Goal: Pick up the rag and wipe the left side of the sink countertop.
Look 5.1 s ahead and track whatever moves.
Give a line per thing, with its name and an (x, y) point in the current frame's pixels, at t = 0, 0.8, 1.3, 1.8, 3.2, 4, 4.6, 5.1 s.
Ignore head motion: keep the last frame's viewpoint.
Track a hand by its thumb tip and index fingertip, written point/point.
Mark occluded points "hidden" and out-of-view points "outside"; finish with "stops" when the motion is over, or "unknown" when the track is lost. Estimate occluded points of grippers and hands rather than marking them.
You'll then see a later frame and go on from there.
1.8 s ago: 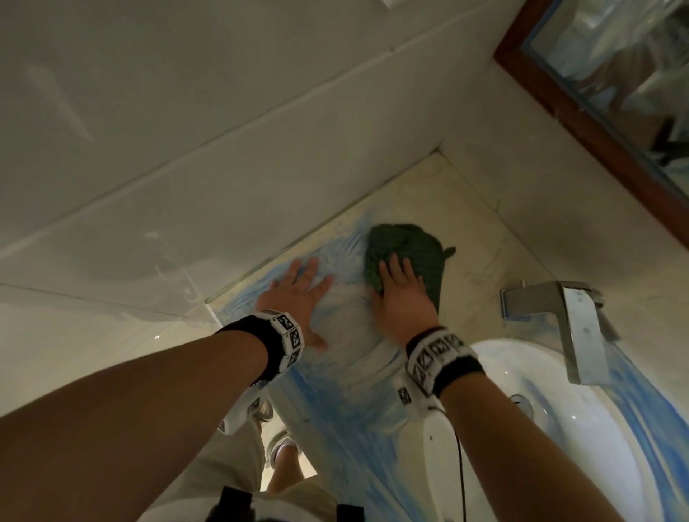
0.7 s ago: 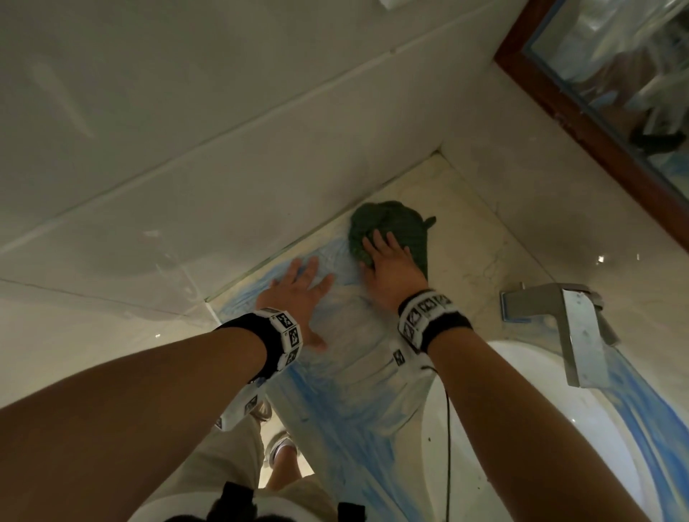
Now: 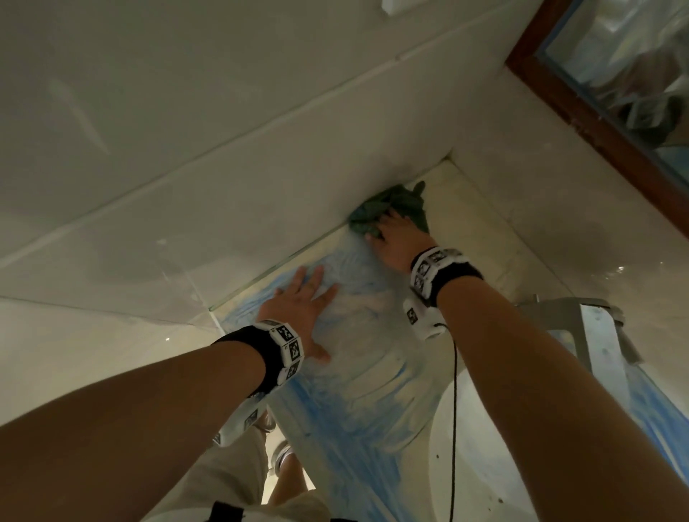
dark green rag: (390, 210) (352, 231) (405, 202) (404, 198) (427, 274) (449, 283) (424, 339) (456, 300)
right hand: (368, 233)/(368, 216) (337, 262)/(331, 242) (372, 228)/(374, 213) (389, 222)/(388, 209) (398, 301)/(401, 271) (424, 308)/(425, 279) (394, 376)/(397, 340) (424, 323)/(430, 294)

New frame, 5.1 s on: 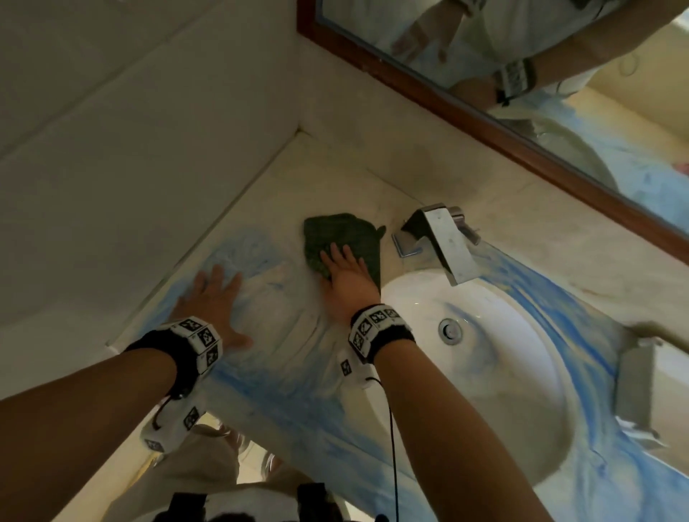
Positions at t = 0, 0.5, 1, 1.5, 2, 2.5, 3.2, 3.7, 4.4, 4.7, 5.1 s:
dark green rag: (343, 246) (386, 253) (323, 280) (349, 273) (353, 265) (323, 367) (326, 371) (335, 273) (319, 250) (282, 304) (308, 243)
left hand: (253, 342)/(237, 272) (251, 344)/(239, 271) (251, 343)/(237, 270) (248, 343)/(236, 269) (249, 341)/(237, 269) (234, 353)/(237, 295) (209, 370)/(212, 305) stops
right hand: (323, 276)/(322, 250) (386, 283)/(378, 264) (322, 319)/(308, 292) (333, 311)/(330, 282) (342, 299)/(337, 273) (299, 408)/(303, 371) (298, 406)/(307, 370) (298, 290)/(309, 266) (289, 270)/(297, 247) (256, 342)/(259, 308) (286, 269)/(287, 245)

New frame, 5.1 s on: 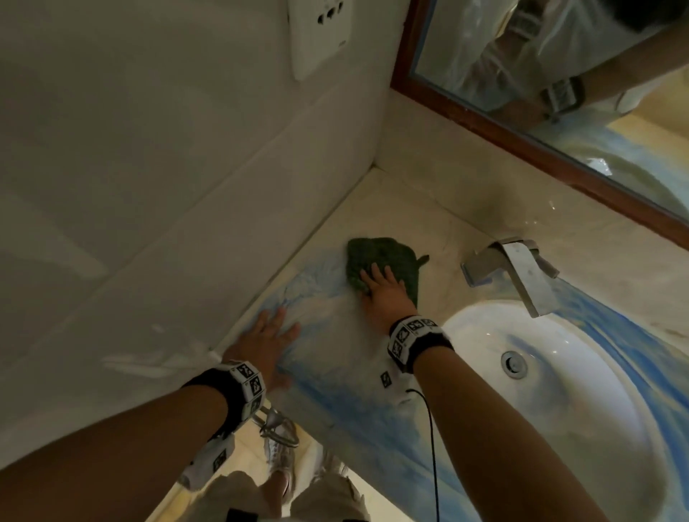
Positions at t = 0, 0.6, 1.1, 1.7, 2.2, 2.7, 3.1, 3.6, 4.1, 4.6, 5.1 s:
dark green rag: (383, 269) (381, 304) (359, 315) (352, 272) (358, 271) (344, 315) (333, 246) (336, 284) (332, 289) (320, 251) (351, 312)
left hand: (292, 380)/(298, 321) (301, 380)/(279, 324) stops
right hand: (363, 292)/(363, 270) (373, 341)/(362, 311) (350, 353)/(341, 324) (336, 302)/(332, 278) (347, 299)/(340, 276) (341, 359)/(329, 330) (319, 274)/(314, 252) (334, 319)/(322, 294) (327, 328)/(316, 300) (303, 277)/(299, 258) (347, 348)/(334, 324)

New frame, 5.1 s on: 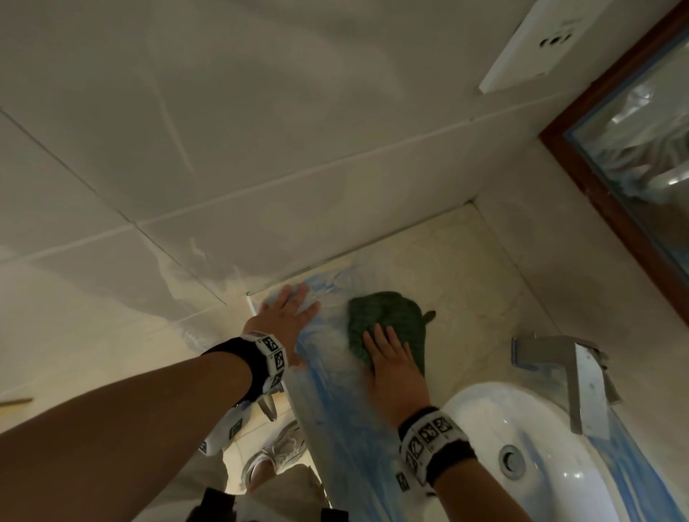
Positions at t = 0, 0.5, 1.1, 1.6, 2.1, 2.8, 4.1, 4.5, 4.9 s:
dark green rag: (388, 328) (369, 265) (369, 262) (403, 256) (396, 330) (398, 365) (380, 334) (411, 374) (398, 369)
right hand: (369, 360)/(365, 331) (344, 288)/(347, 264) (342, 280)/(347, 259) (373, 272)/(379, 250) (374, 365)/(372, 333) (375, 409)/(371, 369) (423, 323)/(407, 319) (426, 352)/(439, 344) (375, 389)/(382, 363)

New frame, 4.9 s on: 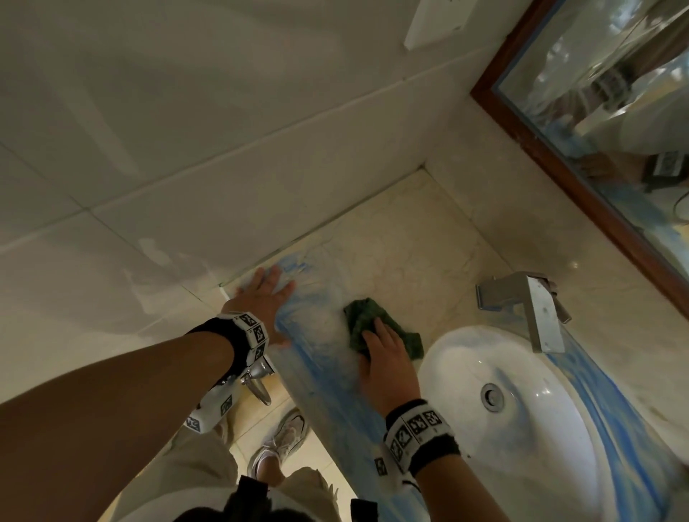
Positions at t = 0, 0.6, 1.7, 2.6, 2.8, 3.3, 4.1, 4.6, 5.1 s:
dark green rag: (379, 329) (361, 283) (365, 316) (358, 293) (339, 244) (368, 291) (366, 223) (326, 248) (384, 336)
left hand: (292, 343)/(290, 280) (291, 344)/(291, 280) (279, 346)/(263, 292) (275, 349)/(264, 288) stops
right hand: (361, 351)/(364, 328) (330, 311)/(341, 279) (339, 349)/(345, 313) (332, 322)/(338, 289) (309, 269)/(317, 241) (347, 316)/(349, 287) (339, 238)/(348, 219) (305, 269)/(306, 246) (358, 349)/(367, 324)

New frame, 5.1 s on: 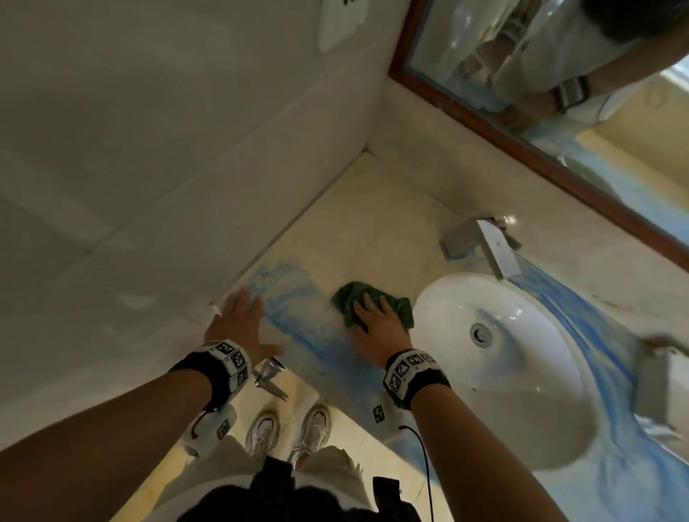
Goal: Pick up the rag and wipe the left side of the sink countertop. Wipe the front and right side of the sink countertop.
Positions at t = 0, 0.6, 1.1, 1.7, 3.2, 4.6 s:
dark green rag: (372, 306) (371, 326) (365, 341) (350, 349) (294, 322) (318, 363)
left hand: (283, 346)/(257, 293) (384, 365)/(392, 333) (372, 373)/(378, 348) (363, 386)/(362, 359) (307, 358)/(309, 332) (327, 412)/(333, 372)
right hand: (353, 323)/(354, 300) (393, 417)/(412, 383) (371, 439)/(410, 384) (383, 440)/(409, 384) stops

